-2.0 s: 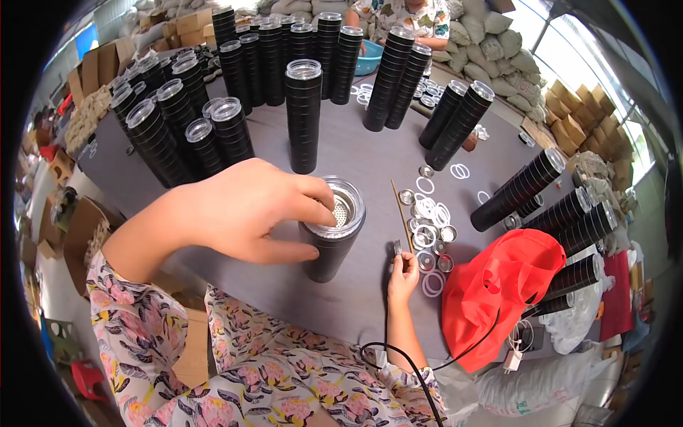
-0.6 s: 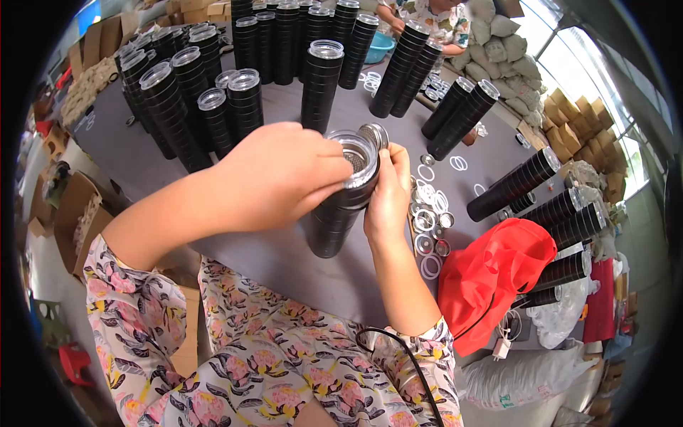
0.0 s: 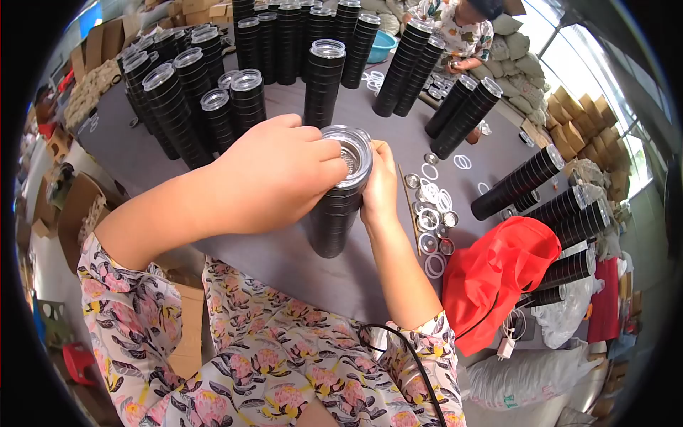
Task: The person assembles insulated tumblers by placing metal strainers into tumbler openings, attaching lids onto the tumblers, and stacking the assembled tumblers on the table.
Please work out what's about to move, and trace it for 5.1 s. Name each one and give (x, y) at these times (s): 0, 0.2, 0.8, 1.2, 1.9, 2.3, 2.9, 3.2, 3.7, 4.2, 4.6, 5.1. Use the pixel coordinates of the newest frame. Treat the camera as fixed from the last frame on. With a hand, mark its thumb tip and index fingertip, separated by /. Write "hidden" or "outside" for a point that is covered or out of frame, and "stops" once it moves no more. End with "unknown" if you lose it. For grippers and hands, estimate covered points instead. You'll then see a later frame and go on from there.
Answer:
black lid with clear rim: (343, 157) (345, 157) (285, 171) (271, 219) (272, 213) (273, 208) hidden hidden hidden hidden hidden hidden
black lid with clear rim: hidden hidden (352, 181) (352, 181) (355, 179) (279, 134) (270, 207) (274, 206) (274, 206) (274, 206) (274, 206) hidden
black lid with clear rim: hidden hidden hidden hidden hidden (352, 191) (352, 191) (352, 191) (355, 190) (348, 172) (256, 187) (269, 203)
round metal strainer: (346, 159) (322, 162) (283, 169) (280, 180) (275, 197) (273, 207) hidden hidden hidden hidden hidden hidden
round metal strainer: (365, 138) (377, 141) (382, 157) (353, 178) (356, 179) (279, 131) (270, 207) (274, 206) (274, 206) (274, 206) (274, 206) hidden
round metal strainer: (412, 181) (412, 181) (412, 181) (412, 181) (412, 181) (412, 180) (407, 182) (385, 161) (357, 192) (349, 170) (255, 184) (267, 201)
left hand: (322, 184)/(325, 179) (328, 181)/(330, 173) (272, 183)/(275, 177) (282, 224)/(291, 208) (343, 201)/(345, 193) (248, 142)/(262, 137) (279, 215)/(281, 201) (298, 196)/(311, 163) (336, 216)/(348, 202) (331, 188)/(341, 180) (253, 199)/(253, 196) (261, 213)/(267, 201)
right hand: (371, 141)/(360, 144) (393, 143)/(383, 142) (382, 181)/(387, 175) (362, 199)/(357, 188) (456, 160)/(428, 157) (412, 197)/(414, 186) (408, 181)/(411, 182) (397, 184)/(394, 176) (397, 189)/(388, 179) (422, 208)/(424, 209) (427, 236)/(433, 238) (425, 240)/(436, 230)

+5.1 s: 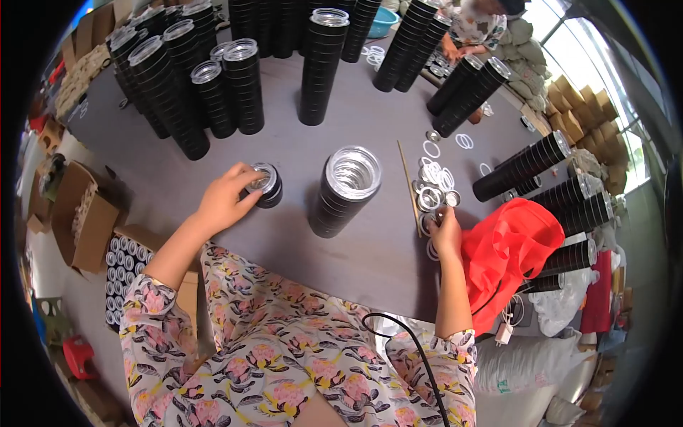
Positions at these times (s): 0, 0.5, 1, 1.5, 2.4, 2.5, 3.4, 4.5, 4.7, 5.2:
black lid with clear rim: (353, 173) (353, 173) (353, 173) (352, 169) (239, 169) (249, 178) (207, 210) hidden hidden hidden
round metal strainer: (433, 221) (360, 175) (360, 176) (352, 168) hidden hidden (207, 208) hidden hidden hidden
left hand: (256, 192)/(261, 178) (338, 184)/(361, 159) (342, 202)/(352, 188) (349, 195)/(343, 188) (253, 176)/(252, 174) (265, 187)/(263, 186) (286, 230)/(277, 186) (329, 207)/(347, 193) (326, 209)/(347, 192) (326, 207)/(341, 196)
right hand: (427, 220)/(439, 211) (384, 182)/(369, 164) (456, 190)/(447, 185) (431, 206)/(435, 204) (441, 194)/(448, 191) (444, 190)/(449, 188) (357, 190)/(354, 185) (439, 189)/(435, 182) (449, 207)/(446, 205) (433, 199)/(434, 193)

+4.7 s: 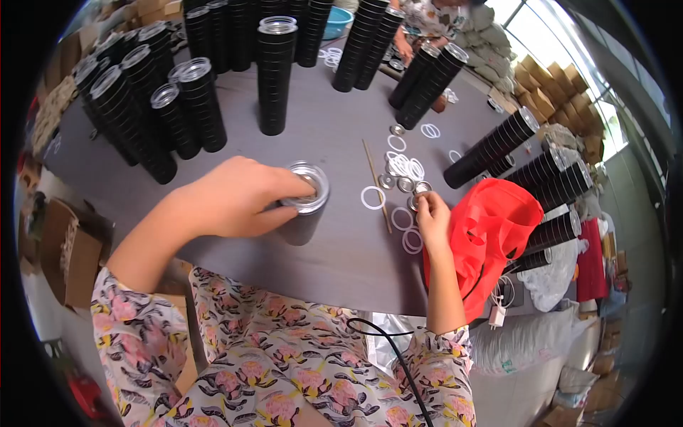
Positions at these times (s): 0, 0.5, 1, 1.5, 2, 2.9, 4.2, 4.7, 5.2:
black lid with clear rim: (305, 188) (305, 188) (305, 188) (312, 176) (222, 183) stops
black lid with clear rim: hidden hidden hidden (303, 197) (303, 197) (303, 197) (310, 191) (232, 171) (239, 249)
round metal strainer: (306, 188) (310, 189) (313, 188) (312, 170) (221, 180) (226, 186) stops
round metal strainer: hidden (405, 185) (411, 181) (368, 170) (300, 193) (309, 195) (309, 192) (230, 164) (244, 248)
round metal strainer: hidden hidden hidden hidden hidden hidden (396, 177) (305, 198) (302, 198)
left hand: (285, 217)/(303, 198) (285, 215)/(299, 202) (294, 218)/(317, 193) (302, 191)/(308, 187) (219, 198)/(222, 189) (290, 226)/(300, 213) (303, 216)/(309, 205) (220, 185)/(227, 177) (246, 275)/(248, 250)
right hand: (419, 198)/(416, 197) (403, 193)/(404, 186) (408, 188)/(410, 185) (373, 186)/(373, 181) (309, 211)/(314, 202) (389, 170)/(379, 167) (387, 178)/(399, 173) (319, 210)/(314, 196) (302, 228)/(305, 206)

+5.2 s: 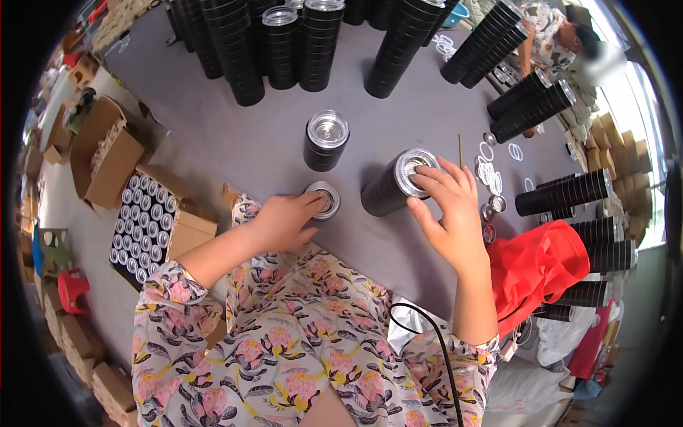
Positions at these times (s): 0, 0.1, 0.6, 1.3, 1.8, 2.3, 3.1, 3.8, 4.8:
black lid with clear rim: (321, 201) (321, 199) (327, 198) (322, 223) (328, 228) (325, 240) (310, 222) (310, 216) (316, 215)
round metal strainer: (321, 201) (322, 200) (329, 202) (337, 227) (344, 233) (340, 243) (321, 225) (313, 219) (311, 226)
left hand: (312, 229)/(325, 203) (311, 229)/(319, 209) (320, 231)/(329, 212) (309, 223)/(332, 219) (329, 249)/(338, 239) (319, 256)/(324, 247) (317, 248)/(314, 238) (304, 242)/(307, 232) (298, 256)/(306, 237)
right hand: (409, 204)/(418, 182) (410, 202)/(419, 180) (362, 257)/(367, 216) (323, 247)/(336, 194) (375, 217)/(333, 219) (364, 222)/(325, 238) (340, 216)/(340, 216) (347, 231)/(348, 224) (342, 239)/(343, 230)

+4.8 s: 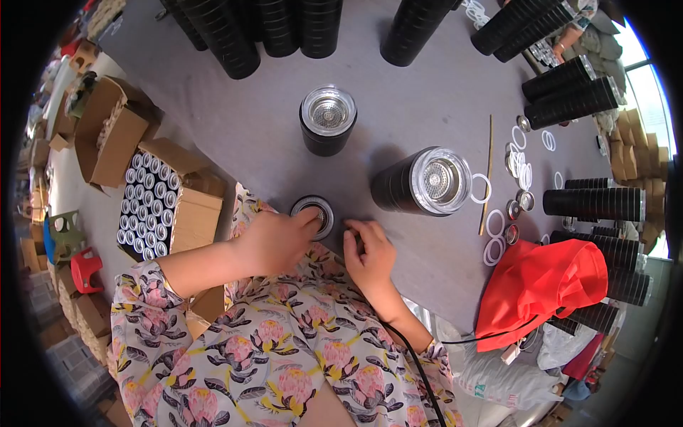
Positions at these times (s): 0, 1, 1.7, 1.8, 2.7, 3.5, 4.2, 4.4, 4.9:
black lid with clear rim: (312, 217) (481, 275) (438, 251) (448, 247) (443, 249) (426, 224) stops
round metal strainer: (313, 217) (537, 291) (573, 174) (575, 178) hidden hidden hidden hidden hidden
round metal strainer: (513, 209) (513, 209) (513, 209) (513, 209) (513, 209) (513, 206) (440, 219) (442, 215) (426, 224)
left hand: (297, 251)/(306, 230) (521, 301)/(530, 296) (575, 171)/(571, 172) (578, 180)/(574, 179) (563, 159)/(565, 150) (417, 234)/(457, 204) (397, 274)/(414, 259) (410, 260)/(431, 238) (412, 254)/(427, 241)
right hand: (346, 233)/(348, 224) (420, 267)/(458, 248) (421, 265)/(448, 236) (433, 259)/(459, 232) (422, 257)/(458, 236) (509, 209)/(517, 208) (438, 234)/(444, 220) (438, 245)/(439, 225) (465, 241)/(474, 236)

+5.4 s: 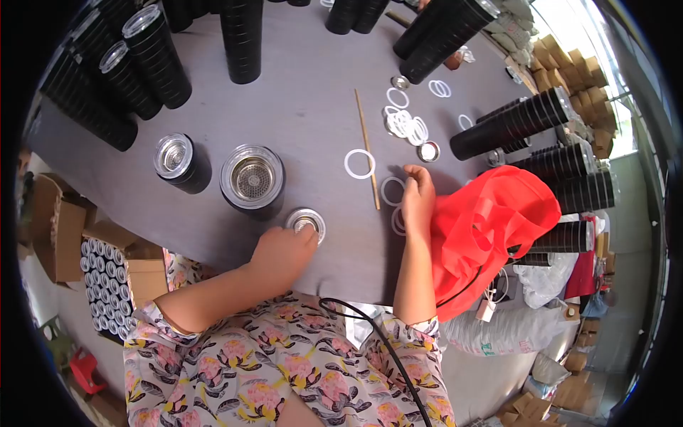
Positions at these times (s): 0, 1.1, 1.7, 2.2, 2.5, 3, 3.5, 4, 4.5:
black lid with clear rim: (305, 227) (260, 254) (225, 229) (163, 147) (164, 149) (164, 149) (164, 149) hidden hidden
black lid with clear rim: (252, 177) (252, 177) (252, 177) (252, 177) (250, 177) (242, 160) (247, 174) (162, 148) (161, 149)
round metal strainer: (252, 179) (252, 179) (252, 179) (252, 179) (250, 178) (241, 159) (247, 172) (162, 148) (161, 149)
round metal strainer: (305, 227) (261, 253) (223, 230) (159, 145) (161, 147) (161, 147) (161, 147) hidden hidden
round metal strainer: hidden (421, 157) (389, 192) (384, 212) (383, 213) (383, 213) (378, 223) (381, 213) (383, 207)
left hand: (300, 257)/(306, 246) (255, 282)/(261, 270) (219, 253)/(220, 246) (150, 178)/(148, 159) (250, 213)/(243, 142) (244, 191)/(238, 128) (256, 204)/(243, 143) (170, 164)/(152, 120) (327, 298)/(344, 281)
right hand: (412, 180)/(407, 170) (415, 155)/(419, 156) (385, 192)/(397, 181) (376, 210)/(395, 193) (376, 216)/(394, 195) (379, 220)/(392, 195) (235, 217)/(279, 148) (353, 213)/(375, 186) (377, 217)/(384, 205)

